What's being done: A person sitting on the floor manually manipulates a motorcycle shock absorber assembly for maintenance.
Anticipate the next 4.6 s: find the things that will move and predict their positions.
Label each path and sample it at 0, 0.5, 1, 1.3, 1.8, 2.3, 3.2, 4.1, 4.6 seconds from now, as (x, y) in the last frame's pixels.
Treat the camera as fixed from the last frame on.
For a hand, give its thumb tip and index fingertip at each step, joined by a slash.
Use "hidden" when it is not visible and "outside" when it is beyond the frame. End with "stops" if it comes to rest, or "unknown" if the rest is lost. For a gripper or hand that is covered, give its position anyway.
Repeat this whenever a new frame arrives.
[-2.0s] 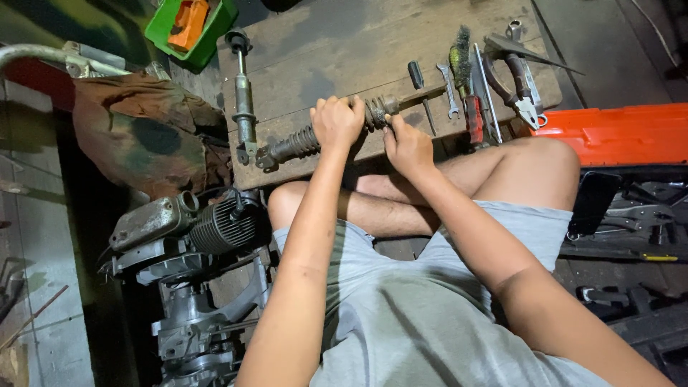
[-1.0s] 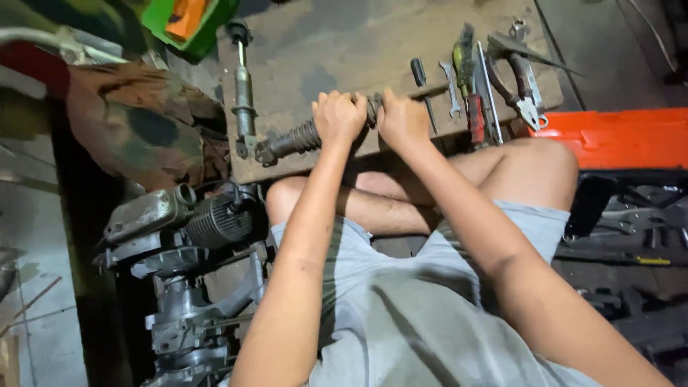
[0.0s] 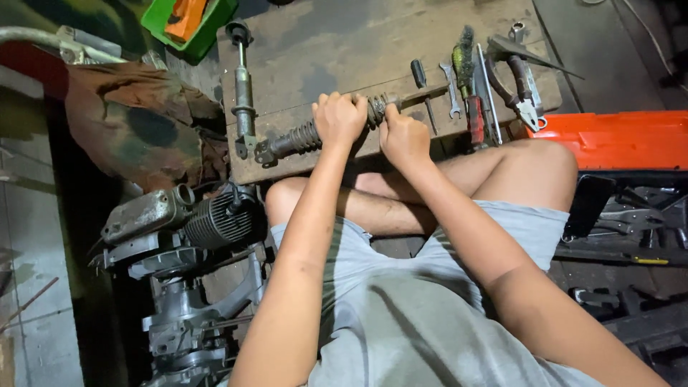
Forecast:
right hand: (386, 122)/(391, 120) (387, 122)/(392, 121) (388, 122)/(393, 122) (388, 123)/(393, 123) (387, 115)/(392, 113) (387, 118)/(391, 115) (387, 117)/(392, 115) (385, 114)/(390, 111) (391, 107)/(398, 102)

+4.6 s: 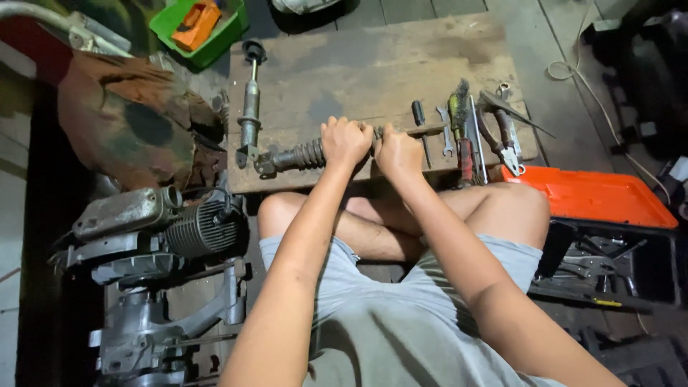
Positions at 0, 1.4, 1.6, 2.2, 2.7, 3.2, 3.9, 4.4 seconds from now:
right hand: (384, 141)/(390, 137) (388, 152)/(394, 150) (390, 143)/(395, 142) (387, 149)/(392, 147) (385, 149)/(390, 145) (387, 144)/(394, 142) (385, 152)/(392, 148) (386, 138)/(393, 134)

